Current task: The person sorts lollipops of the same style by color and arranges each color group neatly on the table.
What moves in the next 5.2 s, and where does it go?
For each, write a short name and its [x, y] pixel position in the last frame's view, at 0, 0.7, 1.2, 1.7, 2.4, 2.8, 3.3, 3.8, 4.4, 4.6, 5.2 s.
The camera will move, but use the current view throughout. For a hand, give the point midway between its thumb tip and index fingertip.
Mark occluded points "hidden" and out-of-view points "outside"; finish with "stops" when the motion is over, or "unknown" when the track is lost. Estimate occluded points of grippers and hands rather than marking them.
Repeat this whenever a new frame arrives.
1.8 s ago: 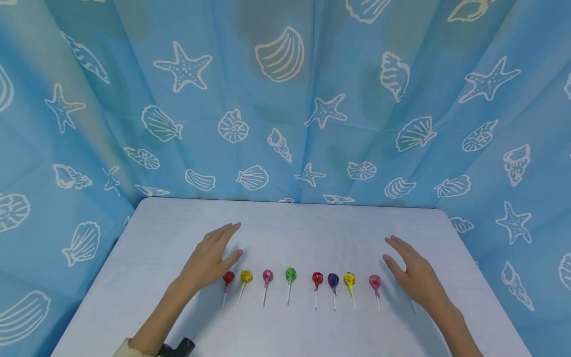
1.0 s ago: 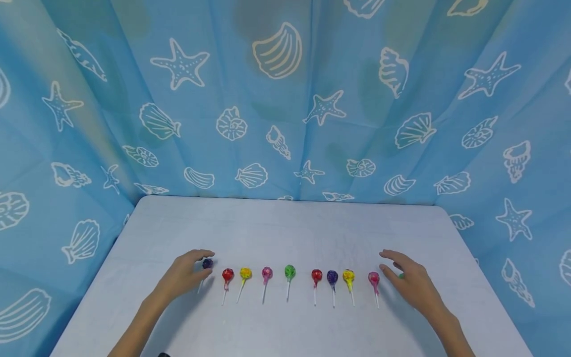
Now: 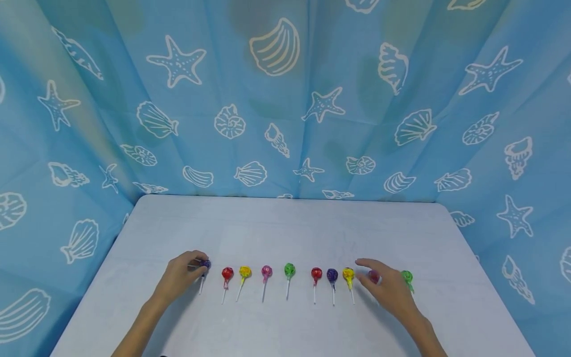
purple lollipop: [206, 265] [206, 265] [206, 265] [208, 263] [217, 236] [224, 226] stops
purple lollipop: [332, 276] [332, 276] [331, 275] [331, 275] [330, 276] [330, 275] [330, 275] [331, 275] [333, 266] [330, 262] [307, 241]
left hand: [215, 261] [214, 260] [215, 259] [215, 257] [225, 232] [231, 222] stops
right hand: [358, 266] [338, 266] [334, 269] [332, 269] [333, 270] [332, 270] [332, 270] [332, 270] [334, 262] [332, 257] [311, 239]

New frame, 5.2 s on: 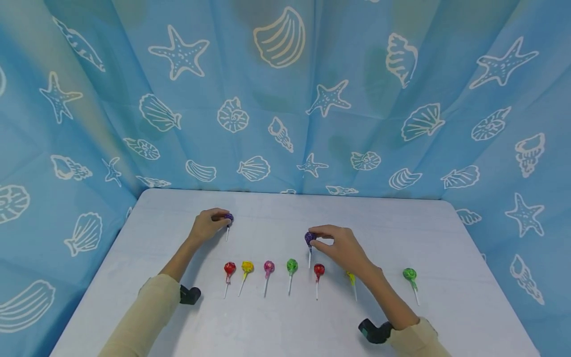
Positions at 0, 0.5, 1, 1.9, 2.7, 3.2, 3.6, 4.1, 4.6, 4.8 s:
purple lollipop: [310, 238] [279, 227] [266, 214] [257, 219] stops
right hand: [314, 235] [283, 224] [271, 211] [262, 215] stops

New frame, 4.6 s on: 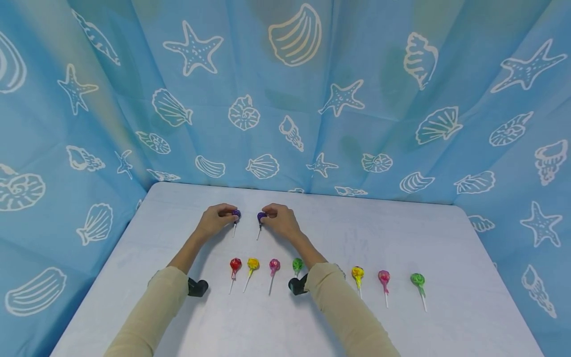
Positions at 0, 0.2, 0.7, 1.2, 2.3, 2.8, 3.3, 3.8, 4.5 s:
left hand: [244, 212] [243, 212] [244, 212] [243, 210] [232, 225] [240, 248] [243, 257] stops
right hand: [268, 213] [268, 213] [276, 215] [296, 210] [327, 246] [326, 260] [325, 264] stops

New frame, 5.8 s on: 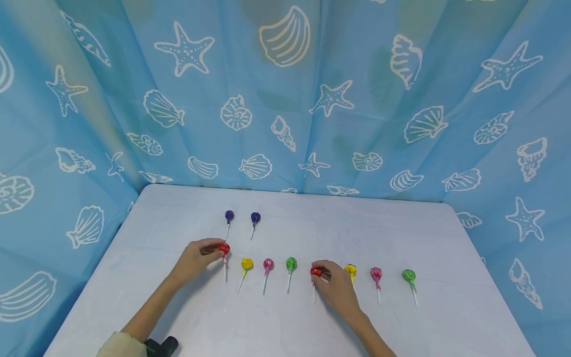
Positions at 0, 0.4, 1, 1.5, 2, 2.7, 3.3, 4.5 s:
red lollipop: [224, 249] [234, 234] [261, 219] [274, 219] [281, 219] stops
red lollipop: [316, 272] [316, 271] [316, 272] [316, 272] [315, 272] [316, 271] [318, 263] [314, 224]
left hand: [233, 245] [240, 231] [266, 216] [279, 216] [286, 216] stops
right hand: [316, 267] [316, 268] [316, 267] [316, 267] [315, 267] [315, 267] [319, 259] [315, 221]

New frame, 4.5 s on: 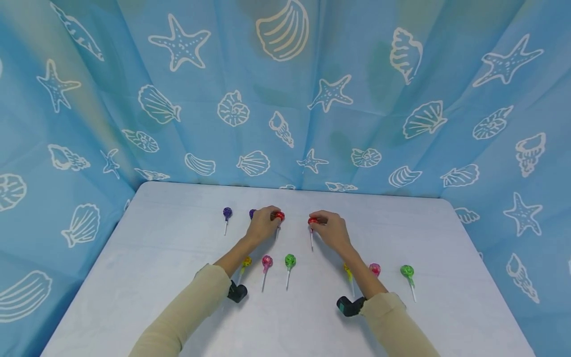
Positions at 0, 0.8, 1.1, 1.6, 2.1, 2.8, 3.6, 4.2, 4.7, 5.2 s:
red lollipop: [313, 221] [297, 217] stops
left hand: [285, 213] [285, 213] [285, 213] [285, 213] [285, 213] [286, 212] [281, 223] [277, 242] [275, 252] [273, 256]
right hand: [314, 218] [300, 214] [299, 213] [300, 214] [300, 214] [300, 214] [310, 215] [335, 226] [362, 239] [373, 255]

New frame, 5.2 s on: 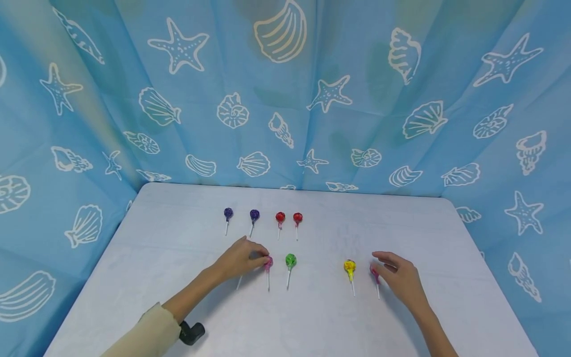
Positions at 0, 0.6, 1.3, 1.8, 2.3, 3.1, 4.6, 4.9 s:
pink lollipop: [268, 262] [268, 262] [269, 262] [271, 261] [272, 258] [296, 228] [320, 220] [320, 220]
left hand: [274, 256] [274, 258] [276, 258] [278, 258] [279, 255] [302, 227] [324, 217] [325, 218]

